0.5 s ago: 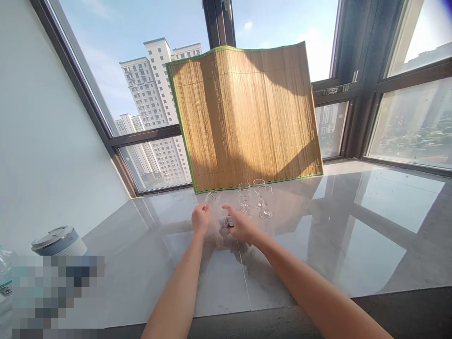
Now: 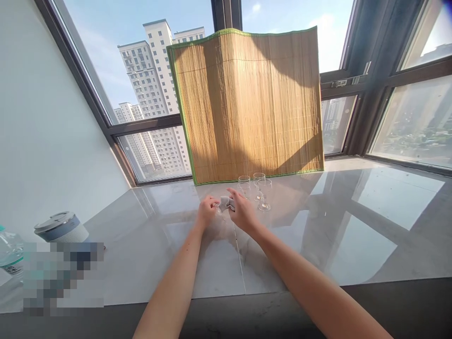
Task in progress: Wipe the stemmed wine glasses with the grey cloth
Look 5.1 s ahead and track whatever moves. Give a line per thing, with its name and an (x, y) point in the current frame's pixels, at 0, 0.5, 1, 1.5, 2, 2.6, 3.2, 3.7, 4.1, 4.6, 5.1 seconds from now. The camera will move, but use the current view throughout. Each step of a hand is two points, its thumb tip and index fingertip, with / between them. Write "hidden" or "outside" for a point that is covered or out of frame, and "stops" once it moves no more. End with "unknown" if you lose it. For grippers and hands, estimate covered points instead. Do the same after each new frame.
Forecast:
grey cloth: (226, 203) (228, 202) (228, 206) (231, 196) (256, 182) (290, 184) (278, 194) stops
clear stemmed wine glass: (243, 196) (243, 196) (243, 196) (243, 196) (243, 196) (243, 196) (243, 196) (243, 196) (242, 196) (204, 205) (197, 205)
clear stemmed wine glass: (222, 202) (222, 198) (223, 204) (225, 200) (244, 196) (228, 195) (196, 194) stops
left hand: (215, 206)/(220, 206) (215, 202)/(217, 201) (215, 205)/(220, 204) (224, 207)/(224, 207) (247, 216)/(246, 214) (231, 212)/(230, 215) (201, 205)/(198, 202) (238, 206)/(235, 211) (253, 224)/(251, 211) (224, 233)/(223, 222) (199, 223)/(198, 221)
right hand: (233, 208)/(227, 191) (231, 207)/(229, 190) (231, 210)/(227, 195) (234, 200)/(232, 187) (254, 185)/(264, 174) (293, 187)/(300, 178) (281, 197)/(284, 185) stops

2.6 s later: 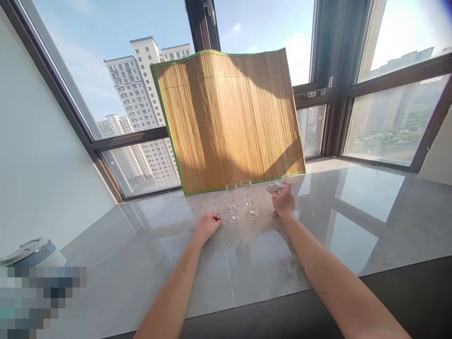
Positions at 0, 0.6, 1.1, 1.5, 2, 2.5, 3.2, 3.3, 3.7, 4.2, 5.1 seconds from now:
grey cloth: (275, 189) (265, 199) (263, 200) (264, 201) (264, 199) (265, 199) (265, 199) (265, 199) (266, 199) (273, 207) (273, 207)
clear stemmed wine glass: (232, 203) (232, 203) (232, 203) (232, 204) (194, 217) (187, 217) stops
clear stemmed wine glass: (217, 204) (186, 206) stops
clear stemmed wine glass: (251, 200) (251, 200) (251, 200) (251, 200) (251, 200) (251, 200) (249, 200) (242, 206) (187, 227) (181, 234) (181, 234)
clear stemmed wine glass: (232, 193) (232, 193) (232, 193) (232, 193) (232, 193) (232, 193) (232, 193) (232, 193) (232, 193) (232, 197) (196, 208)
smartphone: hidden hidden hidden hidden hidden hidden hidden hidden hidden (48, 292) (49, 305)
left hand: (221, 222)/(220, 225) (191, 217)/(189, 214) (227, 216)/(225, 221) (243, 232)/(241, 219) (214, 245)/(213, 233) (188, 236)/(187, 234) (263, 229)/(261, 219) (256, 238)/(254, 225) (200, 261)/(201, 246) (154, 267)/(156, 263) (54, 309)/(36, 299)
right hand: (278, 192)/(283, 183) (268, 203)/(270, 191) (267, 203)/(269, 191) (267, 203)/(269, 191) (267, 203)/(268, 191) (267, 203)/(270, 191) (268, 201)/(271, 190) (267, 202)/(270, 190) (267, 203)/(269, 192) (231, 193)/(231, 178) (193, 206)/(189, 190)

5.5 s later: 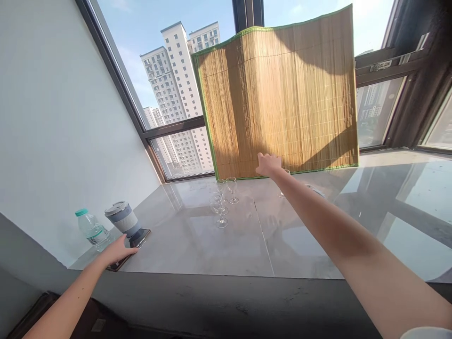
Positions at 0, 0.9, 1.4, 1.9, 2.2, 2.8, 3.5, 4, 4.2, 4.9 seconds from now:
clear stemmed wine glass: (285, 179) (235, 195) stops
smartphone: (134, 243) (75, 338) outside outside outside outside outside outside stops
left hand: (138, 247)/(128, 237) (79, 334)/(78, 335) unknown
right hand: (258, 170)/(260, 160) (231, 192)/(235, 177) outside unknown

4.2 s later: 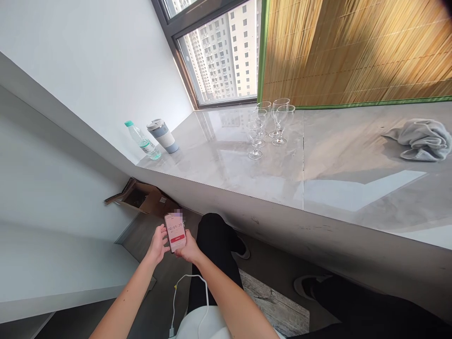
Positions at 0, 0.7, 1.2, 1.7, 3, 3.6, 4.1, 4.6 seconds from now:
smartphone: (175, 231) (175, 231) (175, 231) (175, 230) (174, 229) (162, 204) (179, 152) (187, 150)
left hand: (164, 225)/(170, 228) (164, 226)/(170, 228) (164, 226)/(170, 229) (165, 226)/(170, 229) (180, 228)/(174, 227) (171, 208)/(156, 199) (186, 159)/(175, 152) (194, 153)/(183, 153)
right hand: (173, 253)/(180, 236) (173, 253)/(179, 236) (173, 252)/(179, 236) (176, 243)/(179, 235) (174, 253)/(175, 235) (174, 254)/(175, 239) (212, 256)/(204, 240) (370, 134)/(377, 119)

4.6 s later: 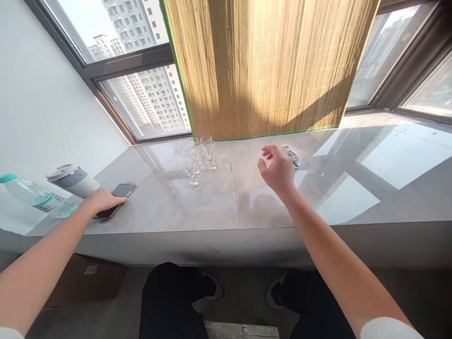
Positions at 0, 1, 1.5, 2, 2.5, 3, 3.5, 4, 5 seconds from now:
grey cloth: (292, 157) (267, 158) (260, 157) (239, 156) (242, 154) (241, 152) (246, 164) (251, 157) (259, 157)
clear stemmed wine glass: (193, 170) (193, 167) (243, 162) (228, 155) (231, 157) (234, 158) (235, 165) (230, 158) (263, 140)
smartphone: (117, 198) (110, 206) stops
left hand: (129, 199)/(112, 202) (198, 175)/(196, 174) (233, 169)/(237, 165) (224, 163)/(223, 159) (224, 165)/(223, 163) (225, 171)/(227, 168) (224, 173)/(229, 170) (227, 167)/(224, 174) (209, 164)/(206, 163)
right hand: (260, 163)/(261, 152) (262, 162)/(269, 159) (260, 161)/(257, 152) (240, 156)/(240, 155) (238, 158)/(241, 140) (242, 157)/(243, 136) (246, 165)/(239, 147) (246, 157)/(249, 145) (255, 153)/(264, 145)

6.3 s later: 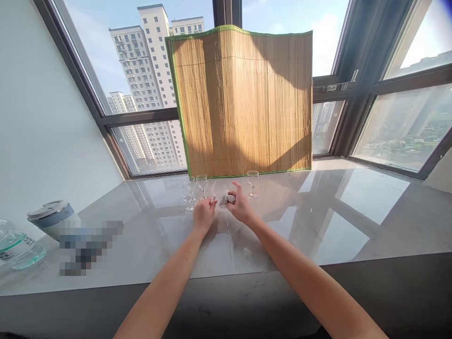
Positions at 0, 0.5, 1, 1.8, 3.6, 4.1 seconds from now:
grey cloth: (228, 199) (237, 194) (230, 205) (226, 212) hidden (251, 204)
clear stemmed wine glass: (218, 192) (222, 201) (223, 204) (223, 208) (256, 187) (256, 187)
left hand: (214, 201)/(215, 204) (209, 205)/(217, 203) (209, 206)/(217, 203) (221, 206)/(222, 208) (193, 201)/(182, 197) unknown
right hand: (228, 203)/(231, 183) (237, 198)/(239, 181) (232, 206)/(229, 189) (226, 210)/(226, 193) unknown

